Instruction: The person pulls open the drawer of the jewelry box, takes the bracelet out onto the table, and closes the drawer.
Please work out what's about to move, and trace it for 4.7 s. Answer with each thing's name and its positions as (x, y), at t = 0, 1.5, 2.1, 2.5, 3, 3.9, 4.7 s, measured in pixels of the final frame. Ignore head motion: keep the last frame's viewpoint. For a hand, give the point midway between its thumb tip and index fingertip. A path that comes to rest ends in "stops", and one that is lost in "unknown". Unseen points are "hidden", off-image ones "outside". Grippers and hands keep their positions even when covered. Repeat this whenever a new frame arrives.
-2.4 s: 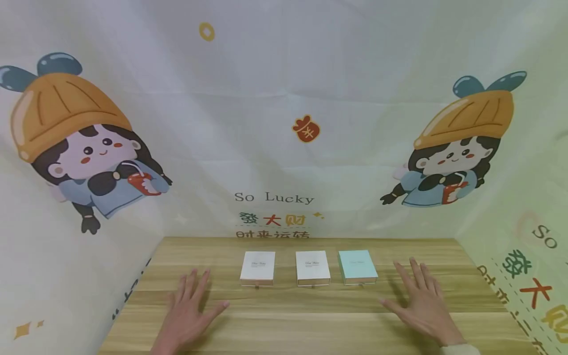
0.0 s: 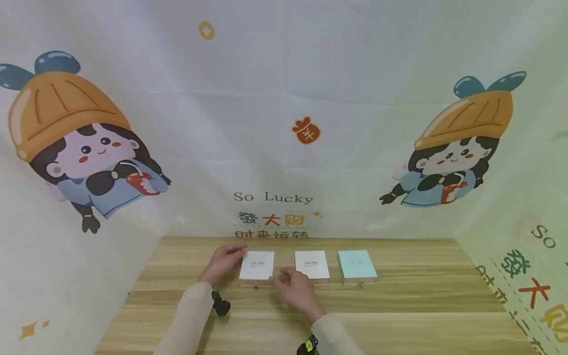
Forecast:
white jewelry box: (257, 267) (256, 268) (253, 273) (250, 280) (248, 290) (246, 301) (246, 301)
left hand: (243, 243) (243, 247) (235, 256) (229, 268) (228, 284) (228, 295) (247, 281)
right hand: (270, 266) (263, 270) (263, 271) (262, 271) (261, 272) (259, 272) (262, 280)

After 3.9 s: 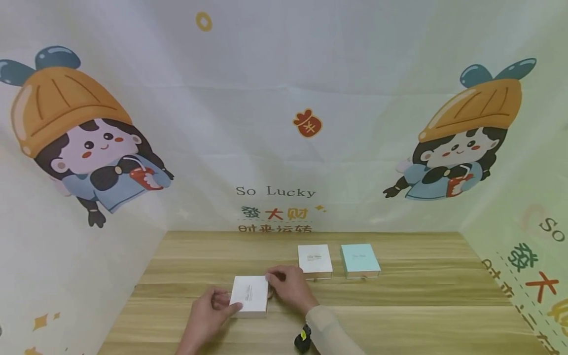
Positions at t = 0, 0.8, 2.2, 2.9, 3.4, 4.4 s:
left hand: (231, 289) (250, 275) (256, 287) stops
right hand: (262, 267) (265, 274) (265, 288) (271, 289) (274, 289) (284, 290)

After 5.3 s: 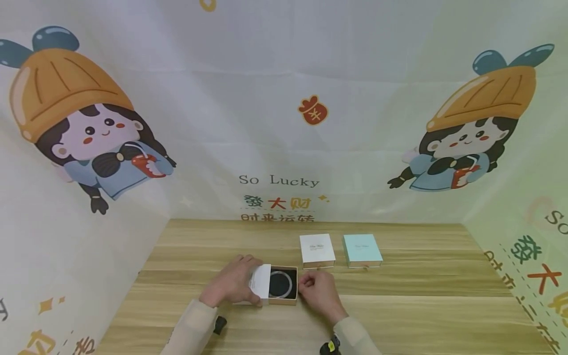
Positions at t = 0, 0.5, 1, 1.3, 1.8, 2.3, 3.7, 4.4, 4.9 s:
right hand: (294, 280) (297, 278) (302, 277) (301, 277) (297, 276) (289, 272) (267, 276) stops

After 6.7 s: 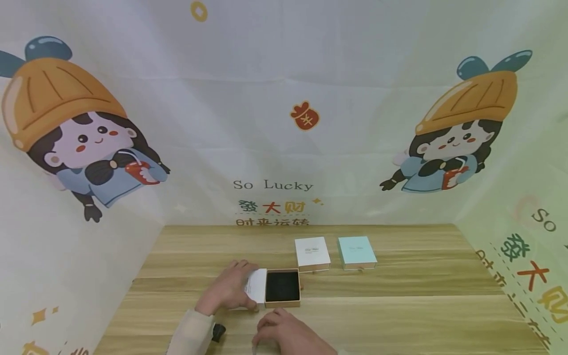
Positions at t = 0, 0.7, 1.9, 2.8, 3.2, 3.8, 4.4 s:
right hand: (250, 340) (270, 283) (294, 276) (291, 280) (288, 280) (284, 281) (282, 281)

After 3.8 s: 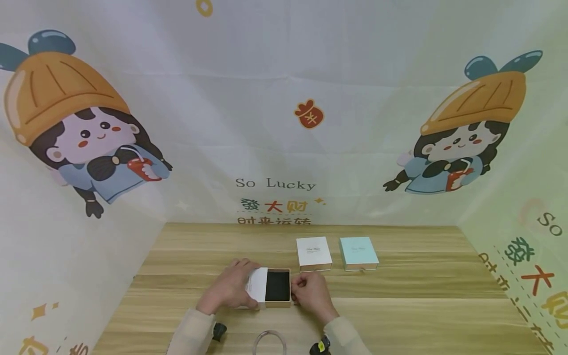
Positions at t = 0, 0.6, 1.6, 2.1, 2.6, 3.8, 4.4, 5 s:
left hand: (255, 278) (255, 279) (255, 278) (255, 279) (249, 267) (233, 281) (229, 273) (226, 264)
right hand: (285, 280) (283, 280) (267, 281) (264, 282) (265, 267) (257, 269) (259, 275) (255, 284)

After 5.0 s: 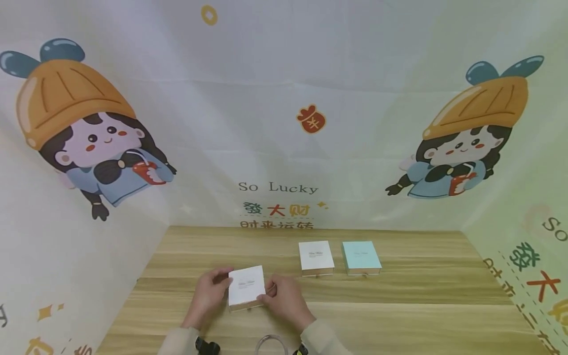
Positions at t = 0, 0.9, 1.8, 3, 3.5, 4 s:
left hand: (229, 267) (227, 265) (256, 241) (295, 239) stops
right hand: (258, 287) (252, 291) (287, 259) (320, 258) stops

